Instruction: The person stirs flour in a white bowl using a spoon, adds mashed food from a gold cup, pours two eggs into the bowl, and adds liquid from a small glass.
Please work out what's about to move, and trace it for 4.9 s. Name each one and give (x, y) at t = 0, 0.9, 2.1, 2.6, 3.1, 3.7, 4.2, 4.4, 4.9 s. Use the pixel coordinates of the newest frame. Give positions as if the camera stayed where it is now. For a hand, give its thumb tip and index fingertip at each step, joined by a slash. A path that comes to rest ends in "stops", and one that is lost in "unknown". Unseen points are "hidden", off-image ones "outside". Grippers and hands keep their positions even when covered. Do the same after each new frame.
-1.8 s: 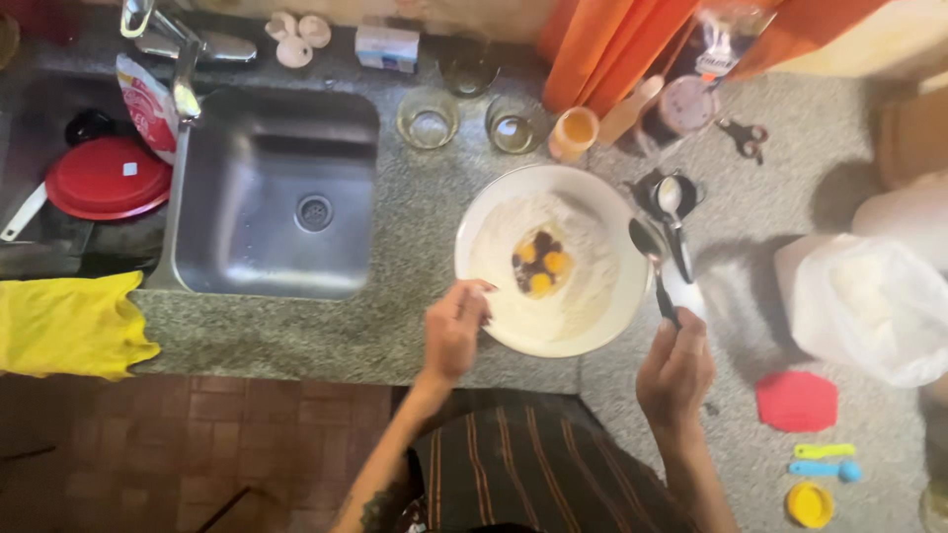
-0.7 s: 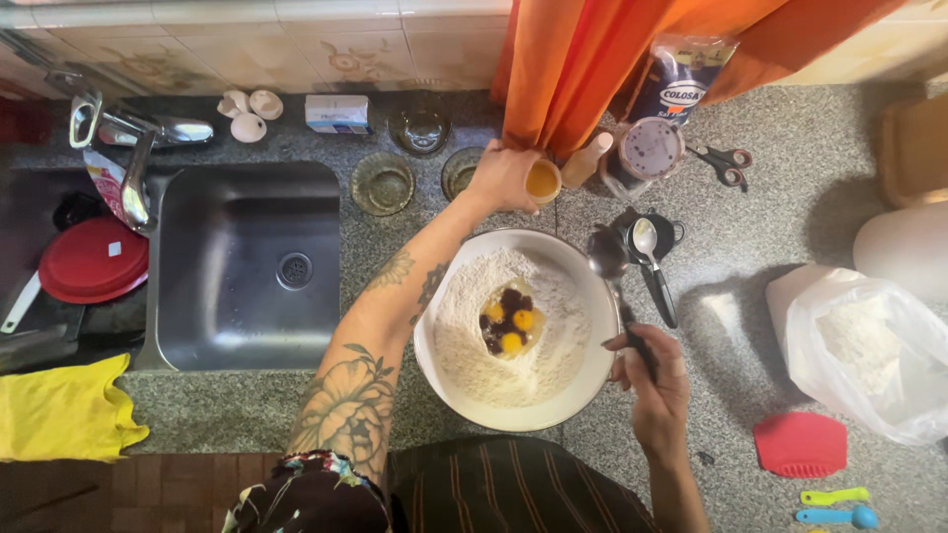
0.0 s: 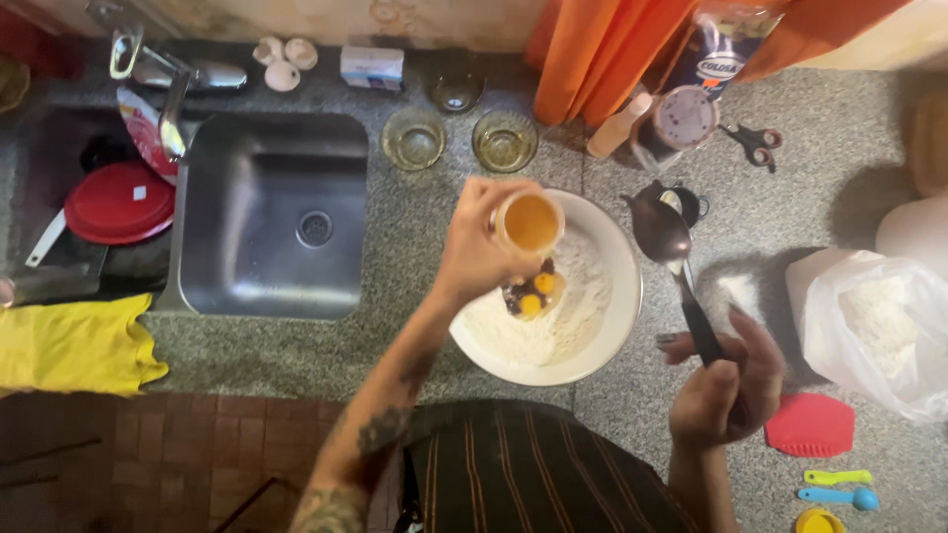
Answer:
large metal spoon with black handle: (687, 296) (578, 363) (600, 349) (600, 334) (605, 323) (614, 313) (621, 314) stops
small jar of honey: (526, 225) (519, 301) (529, 306) (528, 299) (528, 293) (525, 287) stops
left hand: (536, 258)/(535, 191) (522, 334)/(527, 264) (532, 339)/(543, 273) (529, 332)/(535, 265) (536, 325)/(533, 258) (533, 323)/(533, 252) (538, 322)/(536, 254) stops
right hand: (730, 364)/(735, 317) (597, 396)/(587, 373) (648, 360)/(616, 349) (652, 349)/(623, 340) (665, 339)/(633, 330) (677, 332)/(645, 322) (683, 331)/(649, 321) stops

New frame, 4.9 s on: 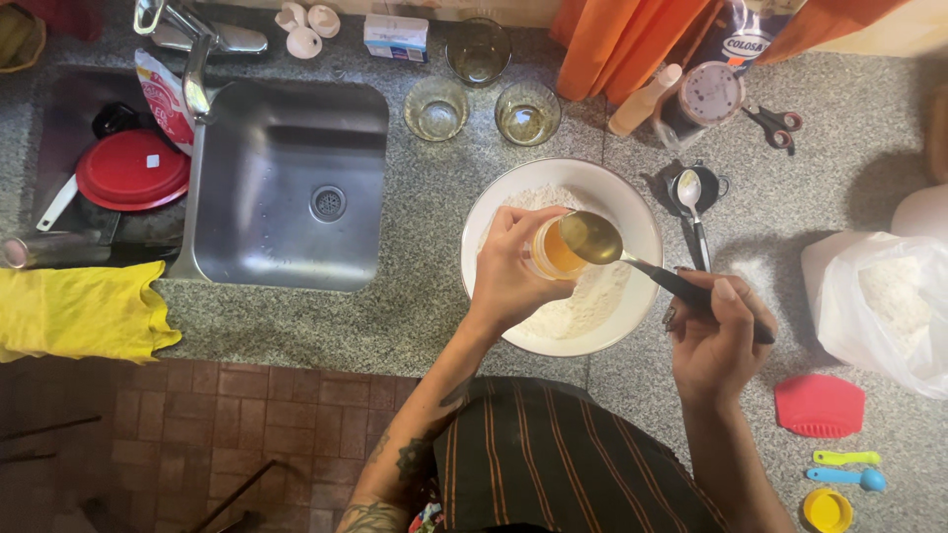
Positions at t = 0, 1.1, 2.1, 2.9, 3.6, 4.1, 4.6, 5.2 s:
large metal spoon with black handle: (658, 274) (674, 271) (601, 332) (581, 293) (586, 266) (595, 259) (561, 289) (559, 304)
small jar of honey: (558, 246) (528, 237) (497, 260) (487, 268) stops
left hand: (568, 284)/(567, 214) (544, 275)/(535, 204) (513, 295)/(499, 219) (504, 303)/(485, 227) (504, 306)/(485, 232) (507, 304)/(489, 228) stops
right hand: (722, 289)/(686, 280) (730, 291)/(701, 280) (622, 366)/(611, 358) (603, 333)/(594, 324) (603, 303)/(596, 293) (607, 292)/(599, 280) (576, 319)/(566, 306) (571, 334)/(571, 329)

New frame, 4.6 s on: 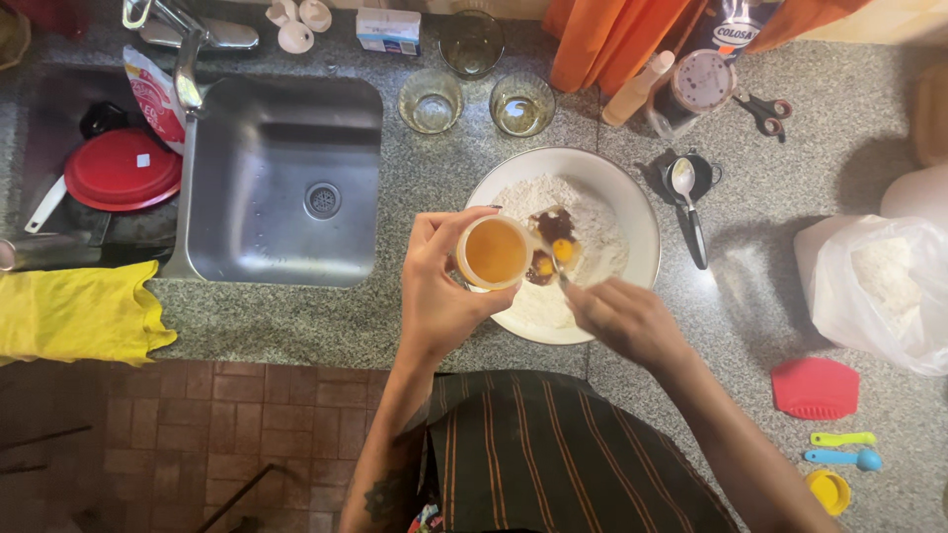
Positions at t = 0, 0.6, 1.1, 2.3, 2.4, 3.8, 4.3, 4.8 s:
large metal spoon with black handle: (563, 277) (561, 292) (602, 275) (635, 239) (635, 239) (624, 267) (619, 257) (619, 251)
small jar of honey: (492, 253) (492, 255) (490, 255) (492, 255) (492, 255) (530, 261) (535, 261) (534, 250)
left hand: (513, 286)/(490, 209) (514, 286)/(491, 212) (511, 288)/(488, 213) (513, 289)/(490, 213) (513, 289)/(490, 211) (532, 295)/(536, 223) (536, 295)/(540, 226) (539, 284)/(539, 218)
right hand: (579, 306)/(569, 293) (574, 322)/(574, 317) (611, 308)/(609, 300) (668, 233)/(648, 246) (677, 232)/(648, 248) (639, 275)/(626, 266) (656, 239)/(629, 249) (658, 232)/(633, 250)

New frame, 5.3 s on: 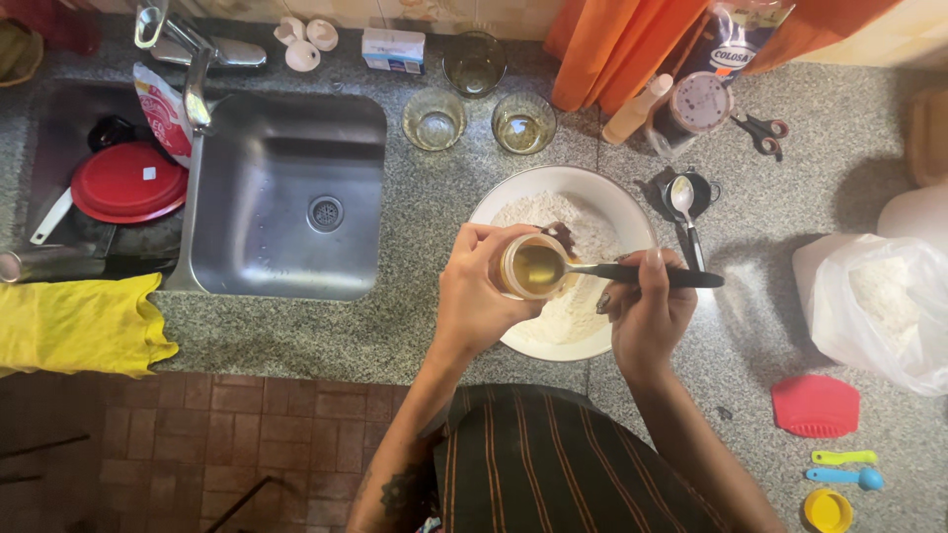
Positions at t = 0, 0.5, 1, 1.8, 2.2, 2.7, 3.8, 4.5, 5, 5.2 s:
large metal spoon with black handle: (610, 271) (658, 253) (654, 258) (605, 300) (568, 291) (607, 286) (572, 290) (595, 278) (592, 277) (600, 276)
small jar of honey: (530, 266) (528, 255) (502, 249) (478, 269) (477, 272) (488, 272) (590, 113) (584, 128) stops
left hand: (542, 300)/(536, 234) (550, 292)/(533, 217) (519, 286)/(503, 212) (499, 303)/(477, 230) (499, 304)/(477, 233) (507, 306)/(488, 230) (585, 158)/(602, 85) (577, 161)/(587, 116) (527, 159)/(529, 120) (434, 225)/(425, 203)
right hand: (658, 256)/(628, 268) (726, 241)/(693, 251) (685, 255)/(668, 264) (610, 316)/(609, 316) (572, 300)/(570, 300) (606, 301)/(606, 303) (564, 303)/(562, 299) (592, 288)/(590, 290) (592, 290)/(590, 288) (604, 291)/(600, 288)

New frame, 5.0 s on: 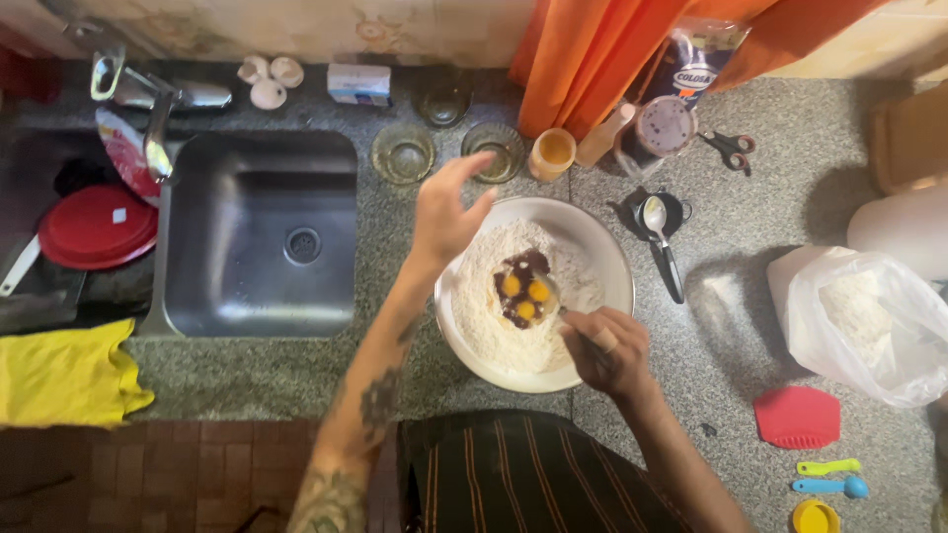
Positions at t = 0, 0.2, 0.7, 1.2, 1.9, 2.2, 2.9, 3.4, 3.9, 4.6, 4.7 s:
large metal spoon with black handle: (564, 312) (572, 311) (582, 325) (573, 328) (577, 333) (573, 326) (543, 295) (547, 293) (531, 279) (531, 268) (529, 268)
smaller metal spoon with black handle: (665, 247) (665, 247) (665, 247) (665, 247) (665, 247) (665, 247) (665, 247) (663, 243) (686, 243) (581, 301) (581, 300)
left hand: (496, 194)/(494, 156) (407, 264)/(396, 242) (393, 335)/(376, 316) (394, 336)/(384, 321) (391, 337)/(379, 321) (381, 331)/(368, 316) (567, 320)/(580, 312) (556, 293)/(558, 289) (544, 271)/(537, 261) (534, 248)/(523, 236) (528, 244)/(517, 231)
right hand: (566, 325)/(564, 323) (577, 327)/(573, 322) (584, 343)/(579, 327) (571, 350)/(572, 336) (574, 350)/(572, 336) (571, 337)/(568, 328) (551, 314)/(561, 312) (653, 254)/(681, 240) (683, 258)/(695, 244) (607, 321)/(587, 308) (605, 321)/(588, 308)

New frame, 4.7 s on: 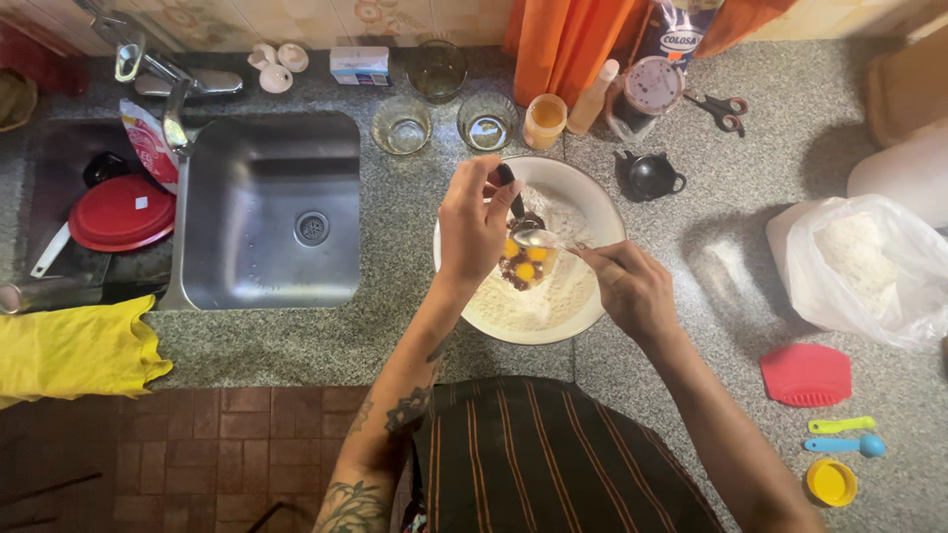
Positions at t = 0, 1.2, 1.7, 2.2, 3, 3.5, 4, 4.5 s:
large metal spoon with black handle: (517, 204) (514, 214) (522, 267) (527, 285) (518, 281) (523, 282) (525, 290) (508, 279)
smaller metal spoon with black handle: (573, 249) (576, 255) (587, 253) (576, 257) (570, 264) (573, 267) (570, 271) (589, 262)
left hand: (514, 180)/(503, 169) (511, 195)/(501, 184) (528, 302)/(536, 303) (528, 324)/(541, 331) (510, 296)/(516, 299) (524, 299)/(518, 296) (528, 318)/(520, 319) (505, 294)/(506, 277)
right hand: (598, 266)/(580, 252) (592, 269)/(578, 259) (601, 268)/(596, 253) (591, 271)/(584, 260) (588, 282)/(578, 268) (584, 279)/(578, 262) (585, 284)/(584, 272) (595, 272)/(595, 265)

